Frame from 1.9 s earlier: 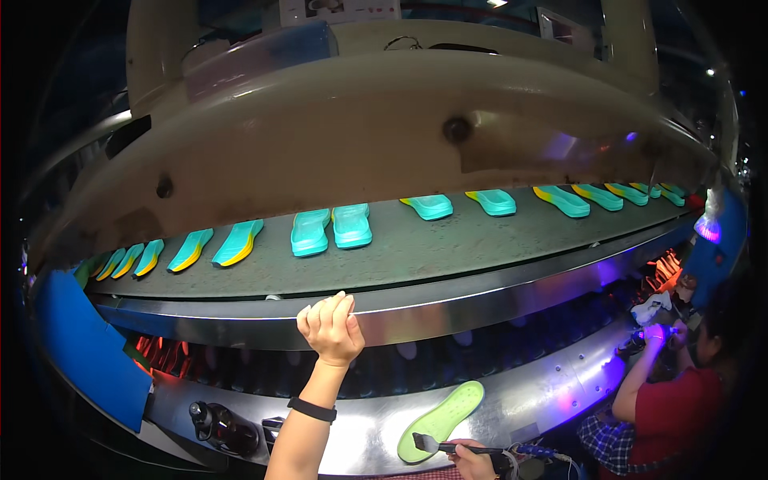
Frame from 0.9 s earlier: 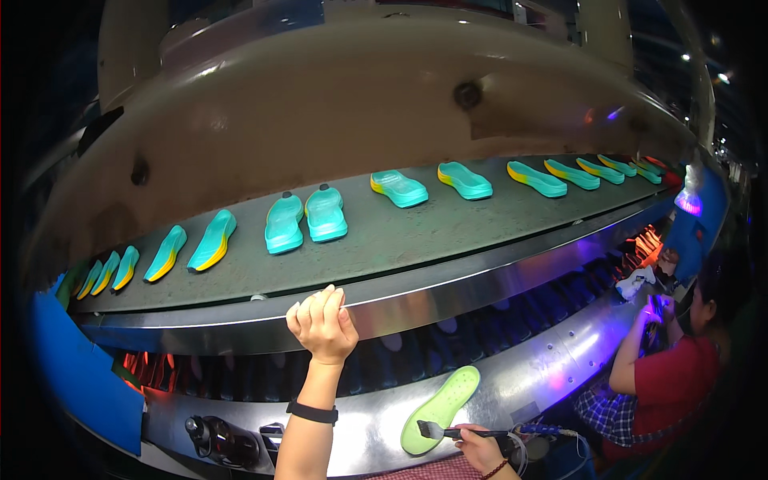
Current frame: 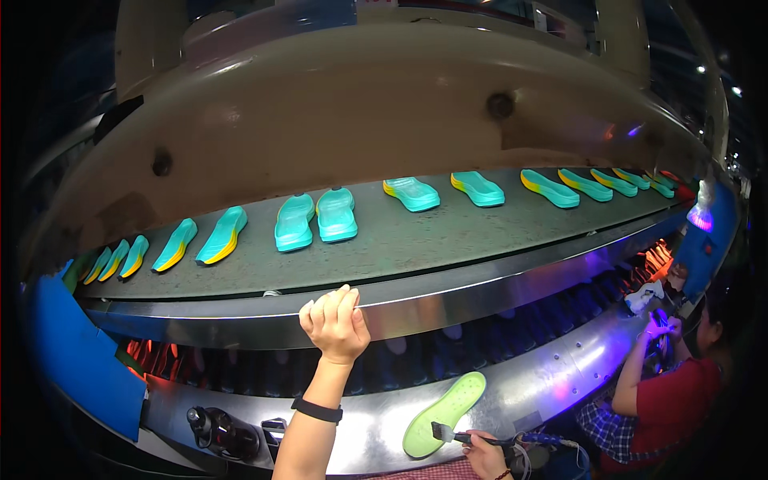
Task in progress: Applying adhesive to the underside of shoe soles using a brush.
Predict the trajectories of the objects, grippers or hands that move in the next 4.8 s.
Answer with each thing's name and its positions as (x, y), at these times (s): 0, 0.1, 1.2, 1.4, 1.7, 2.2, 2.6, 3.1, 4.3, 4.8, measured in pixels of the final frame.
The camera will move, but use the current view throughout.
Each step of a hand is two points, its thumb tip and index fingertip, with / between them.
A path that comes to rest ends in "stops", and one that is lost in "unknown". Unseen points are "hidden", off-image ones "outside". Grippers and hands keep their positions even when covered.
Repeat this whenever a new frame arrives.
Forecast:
black-handled glue brush: (463, 438) (464, 438) (458, 437) (455, 437) (463, 437) (470, 435) (447, 420) (463, 416) (465, 421) (478, 418)
teal and yellow shoe sole: (294, 222) (294, 222) (294, 222) (294, 222) (294, 222) (294, 222) (294, 222) (294, 222) hidden (416, 230)
teal and yellow shoe sole: (336, 215) (336, 215) (336, 215) (336, 215) (336, 215) (336, 215) (336, 215) (336, 215) (407, 217) (461, 211)
left hand: (357, 307)/(353, 292) (360, 307)/(356, 292) (361, 308)/(357, 293) (360, 307)/(355, 292) (363, 308)/(358, 293) (368, 302)/(364, 287) (381, 307)/(377, 292) (377, 303)/(374, 289) (409, 216)/(395, 205) (407, 282)/(393, 261)
right hand: (470, 447)/(467, 433) (470, 449)/(467, 436) (465, 442)/(458, 432) (461, 439)/(452, 434) (472, 438)/(462, 436) (475, 442)/(472, 430) (453, 418)/(443, 419) (465, 424)/(461, 417) (481, 423)/(467, 425) (484, 420)/(476, 419)

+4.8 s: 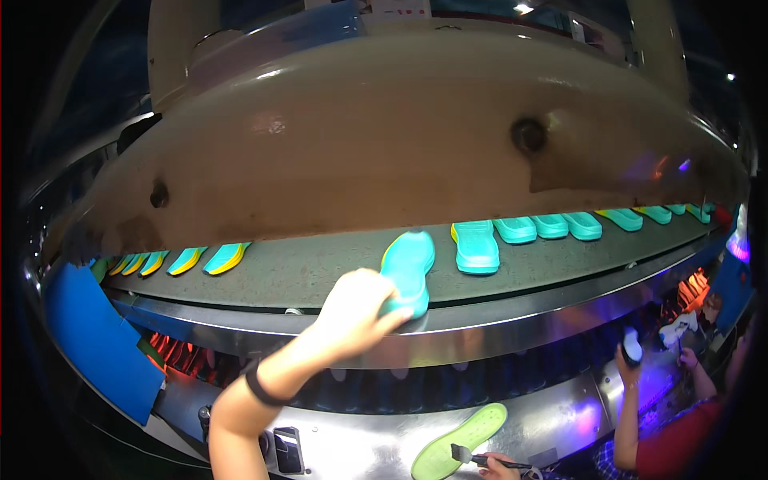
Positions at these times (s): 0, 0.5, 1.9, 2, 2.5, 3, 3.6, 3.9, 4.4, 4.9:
black-handled glue brush: (482, 460) (487, 456) (464, 448) (463, 446) outside (468, 461) (482, 477) (483, 479) outside outside
teal and yellow shoe sole: (406, 274) (374, 388) (437, 470) (437, 470) (421, 450) (434, 463) (406, 444) (406, 442) (442, 426) (482, 462)
left hand: (407, 322)/(394, 299) (360, 444)/(379, 411) (399, 447)/(448, 445) (399, 447)/(448, 446) (377, 430)/(422, 425) (389, 435)/(439, 429) (339, 435)/(401, 416) (334, 434)/(402, 412) (400, 448)/(437, 435) (444, 462)/(468, 459)
right hand: (487, 463)/(480, 460) (495, 459)/(491, 453) (465, 452)/(462, 443) (463, 449)/(459, 440) outside (465, 469)/(461, 458) outside outside outside outside

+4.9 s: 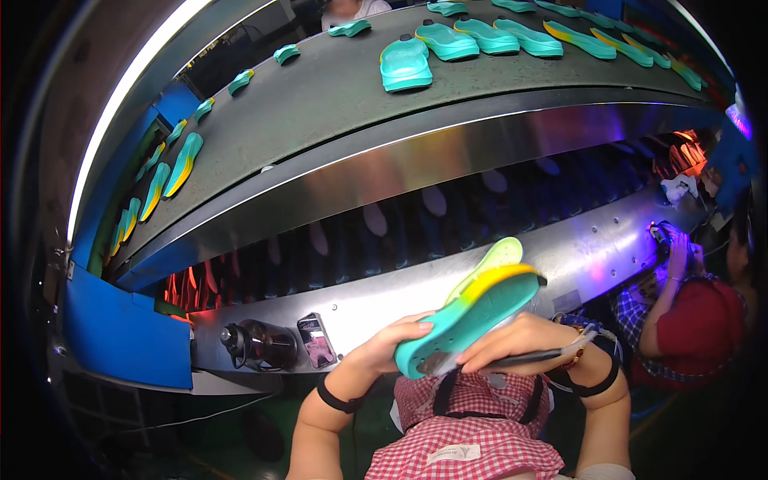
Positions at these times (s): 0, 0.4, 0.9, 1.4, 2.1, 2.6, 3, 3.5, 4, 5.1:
black-handled glue brush: (494, 361) (517, 362) (508, 336) (472, 331) (462, 377) (477, 334) (468, 354) (478, 370) (495, 356) (503, 286)
teal and yellow shoe sole: (470, 319) (460, 330) (449, 315) (424, 326) (395, 309) (392, 275) (404, 264) (417, 259) (467, 318) (452, 291)
left hand: (428, 323)/(459, 317) (421, 324)/(448, 322) (400, 319)/(439, 311) (375, 298)/(445, 289) (334, 298)/(397, 268) (354, 291)/(404, 258) (366, 296)/(409, 263) (368, 286)/(417, 263) (443, 306)/(461, 306) (426, 291)/(453, 285)
right hand: (492, 374)/(472, 369) (516, 372)/(498, 365) (508, 348)/(502, 338) (472, 338)/(465, 325) (454, 384)/(444, 374) (478, 343)/(472, 326) (461, 363)/(455, 348) (469, 381)/(460, 369) (498, 356)/(474, 362) (503, 292)/(494, 281)

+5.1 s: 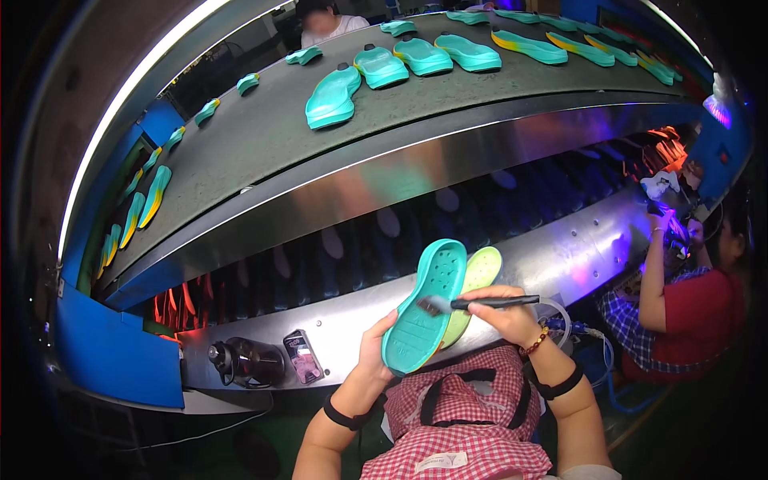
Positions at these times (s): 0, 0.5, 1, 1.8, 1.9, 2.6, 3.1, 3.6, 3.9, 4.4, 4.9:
black-handled glue brush: (473, 304) (445, 353) (523, 307) (499, 302) (501, 299) (516, 294) (465, 300) (487, 323) (495, 340) (500, 376) (496, 339)
teal and yellow shoe sole: (425, 307) (419, 300) (243, 181) (189, 174) stops
teal and yellow shoe sole: (332, 97) (332, 97) (332, 97) (292, 148) (300, 146) (337, 281) (452, 328) (446, 332) (449, 330) (406, 321) (416, 286)
left hand: (395, 311)/(423, 303) (394, 306)/(419, 299) (205, 207)/(241, 177) (277, 176)/(277, 184) (275, 168)/(263, 160) (291, 320)/(357, 291) (403, 315)/(449, 296) (393, 319)/(442, 299) (397, 312)/(448, 299) (340, 329)/(400, 291) (364, 327)/(416, 285)
right hand: (473, 310)/(464, 299) (442, 358)/(434, 343) (536, 307)/(524, 295) (505, 307)/(501, 294) (505, 302)/(501, 290) (522, 293)/(518, 288) (458, 308)/(454, 299) (479, 337)/(472, 326) (483, 353)/(475, 341) (494, 388)/(486, 377) (503, 344)/(492, 331)

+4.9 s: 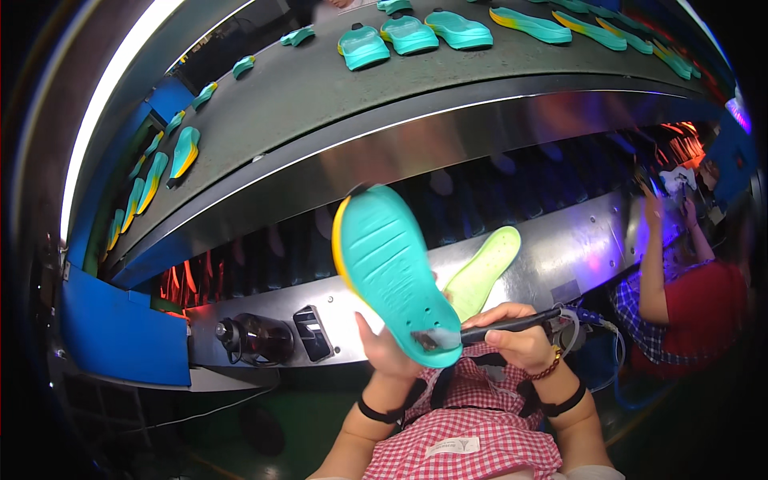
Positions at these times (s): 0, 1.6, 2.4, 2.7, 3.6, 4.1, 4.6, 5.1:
black-handled glue brush: (482, 334) (503, 341) (486, 339) (498, 370) (499, 357) (511, 344) (519, 346) (540, 325)
teal and yellow shoe sole: (396, 274) (413, 308) (433, 310) (414, 299) (432, 255) (448, 246) (508, 294) (497, 310)
left hand: (345, 312)/(401, 270) (360, 281)/(414, 271) (367, 294)/(431, 274) (351, 295)/(408, 260) (389, 290)/(433, 256) (394, 286)/(437, 255) (464, 290)/(485, 285) (467, 306)/(480, 302)
right hand: (488, 340)/(478, 325) (506, 354)/(498, 336) (478, 352)/(473, 339) (493, 377)/(484, 365) (492, 361)/(486, 346) (508, 348)/(499, 335) (525, 356)/(509, 349) (543, 336)/(524, 332)

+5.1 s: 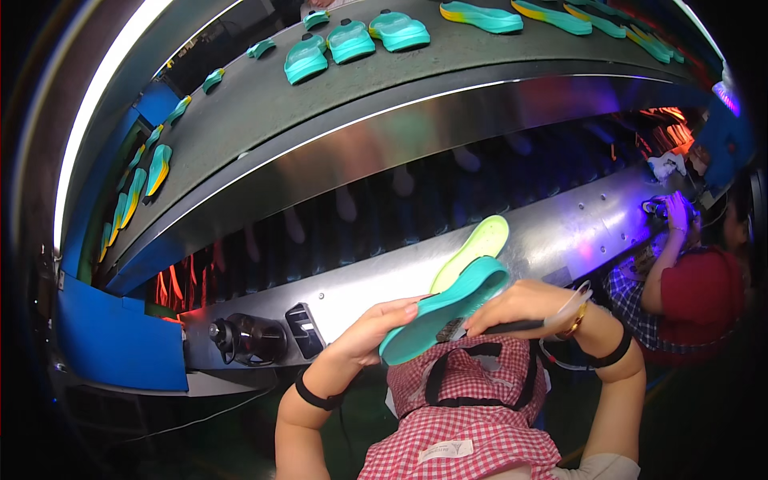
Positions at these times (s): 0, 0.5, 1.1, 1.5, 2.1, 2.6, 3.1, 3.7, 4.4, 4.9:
black-handled glue brush: (492, 328) (487, 319) (491, 266) (498, 309) (522, 278) (512, 282) (529, 278) (502, 292) (467, 315) (475, 323)
teal and yellow shoe sole: (444, 312) (430, 293) (439, 276) (437, 269) (199, 136) (196, 129) stops
teal and yellow shoe sole: (306, 59) (306, 59) (306, 59) (306, 59) (306, 59) (306, 59) (282, 125) (434, 300) (422, 288) (432, 296)
left hand: (416, 308)/(436, 302) (405, 301)/(423, 283) (415, 293)/(435, 268) (408, 285)/(420, 264) (182, 163)/(216, 139) (331, 91)/(298, 69) (246, 137)/(241, 137) (405, 293)/(448, 278) (380, 286)/(423, 267) (380, 277)/(431, 262)
right hand: (496, 339)/(474, 335) (487, 333)/(470, 322) (482, 271)/(475, 261) (514, 305)/(501, 302) (538, 274)/(528, 269) (514, 286)/(512, 271) (532, 282)/(530, 270) (506, 295)/(498, 282) (462, 316)/(457, 306) (466, 337)/(456, 324)

